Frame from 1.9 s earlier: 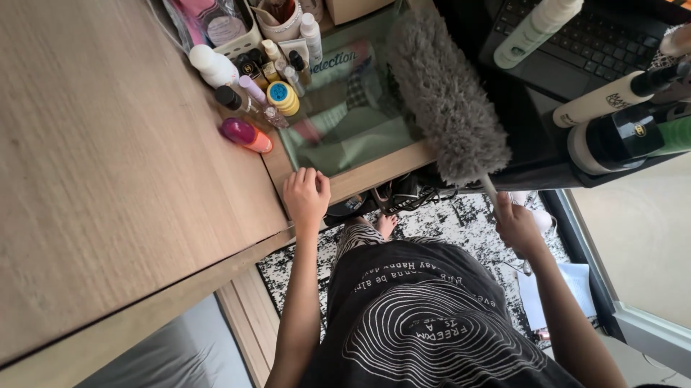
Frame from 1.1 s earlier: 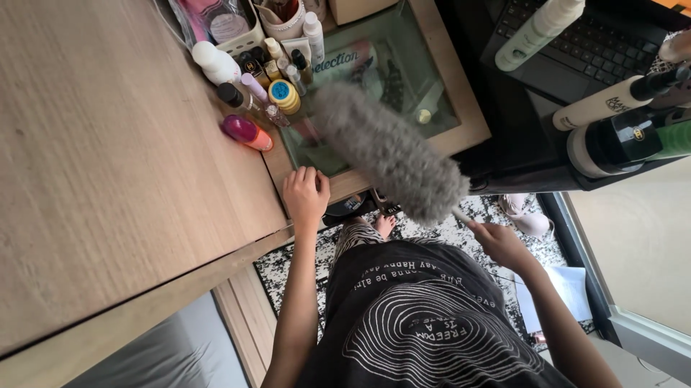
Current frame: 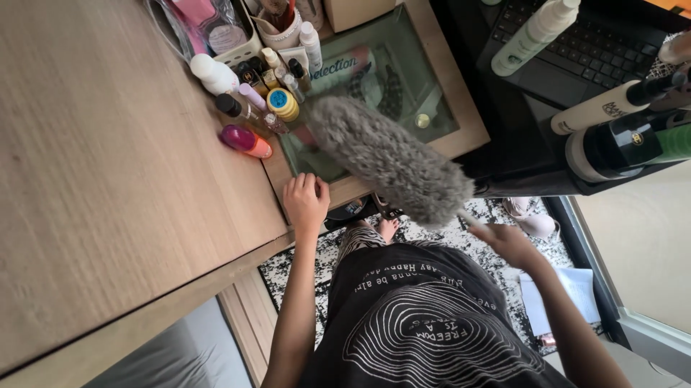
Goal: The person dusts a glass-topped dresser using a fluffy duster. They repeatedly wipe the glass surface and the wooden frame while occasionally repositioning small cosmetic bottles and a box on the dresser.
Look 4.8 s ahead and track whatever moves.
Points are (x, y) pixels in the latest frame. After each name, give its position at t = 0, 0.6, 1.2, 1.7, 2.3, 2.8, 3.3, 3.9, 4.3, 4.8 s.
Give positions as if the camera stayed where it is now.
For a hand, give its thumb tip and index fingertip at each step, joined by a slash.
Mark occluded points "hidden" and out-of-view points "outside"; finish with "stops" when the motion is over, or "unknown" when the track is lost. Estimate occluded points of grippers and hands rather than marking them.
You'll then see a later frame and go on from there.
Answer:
gray fluffy duster: (399, 167) (418, 154) (429, 138) (416, 151) (462, 114) (442, 124) (436, 127) (458, 108) (447, 119) (458, 108)
right hand: (471, 228)/(483, 246) (480, 222)/(490, 236) (483, 220)/(495, 238) (475, 229)/(487, 246) (502, 206)/(511, 228) (480, 212)/(491, 232) (479, 214)/(490, 233) (482, 206)/(485, 232) (488, 206)/(499, 228) (496, 195)/(503, 221)

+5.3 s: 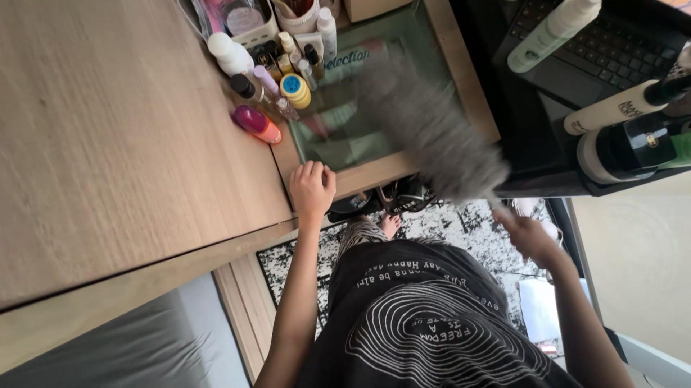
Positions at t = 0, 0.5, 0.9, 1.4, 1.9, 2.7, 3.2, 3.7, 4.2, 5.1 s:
gray fluffy duster: (438, 136) (397, 182) (419, 145) (467, 112) (482, 100) (418, 171) (399, 176) (404, 164) (410, 151) (430, 126)
right hand: (494, 214)/(504, 236) (480, 228)/(489, 228) (481, 224)/(488, 237) (493, 209)/(498, 231) (502, 202)/(506, 221) (496, 236)/(504, 248) (478, 237)/(485, 242) (482, 231)/(486, 236) (480, 220)/(484, 230) (478, 214)/(484, 237)

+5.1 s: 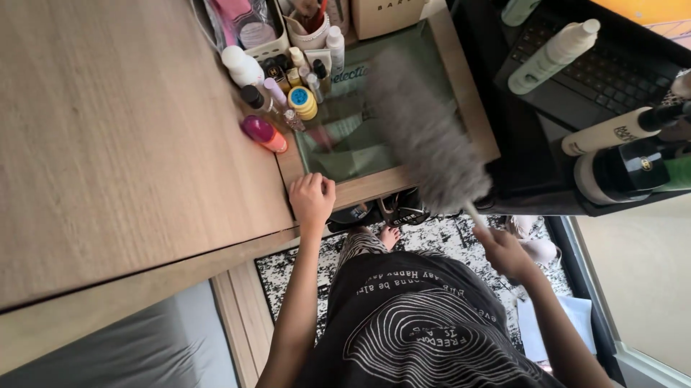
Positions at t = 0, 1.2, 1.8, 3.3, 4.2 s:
gray fluffy duster: (432, 140) (443, 149) (463, 126) (464, 126) (420, 155)
right hand: (478, 228)/(483, 251) (494, 228)/(502, 236) (490, 220)/(496, 241) (503, 211)/(508, 228) (485, 229)/(493, 245)

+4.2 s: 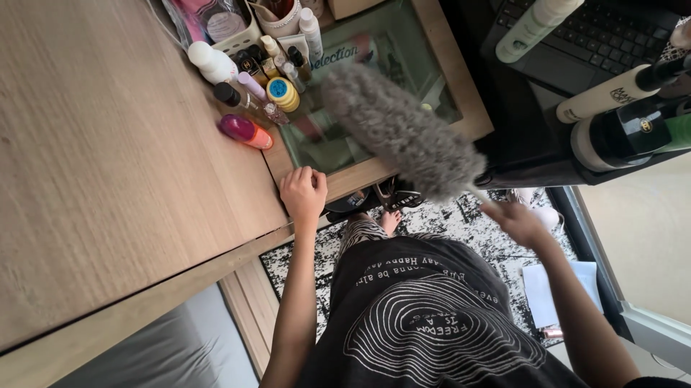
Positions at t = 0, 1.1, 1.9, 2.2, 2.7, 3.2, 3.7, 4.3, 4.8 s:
gray fluffy duster: (411, 137) (401, 144) (436, 93) (440, 107) (475, 91) (461, 106) (419, 135) (408, 146) (397, 145)
right hand: (482, 207)/(491, 222) (472, 215)/(479, 228) (475, 195)/(482, 220) (488, 195)/(492, 209) (502, 192)/(506, 215) (502, 202)/(501, 221) (486, 210)/(494, 228) (480, 215)/(489, 232) (469, 214)/(476, 231)

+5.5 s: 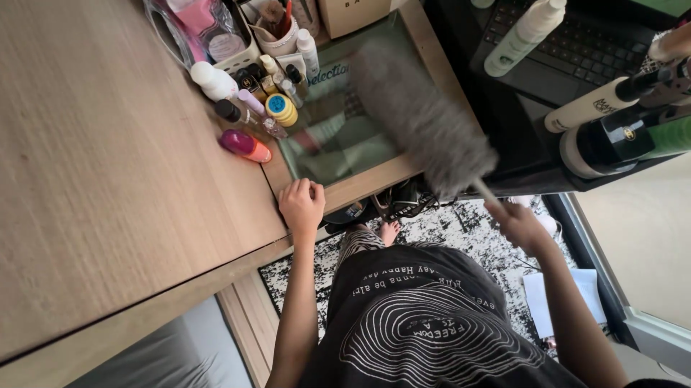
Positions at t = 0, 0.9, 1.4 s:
gray fluffy duster: (430, 126) (384, 172) (385, 163)
right hand: (485, 206)/(493, 222) (463, 230)/(475, 239) (463, 227)/(468, 236)

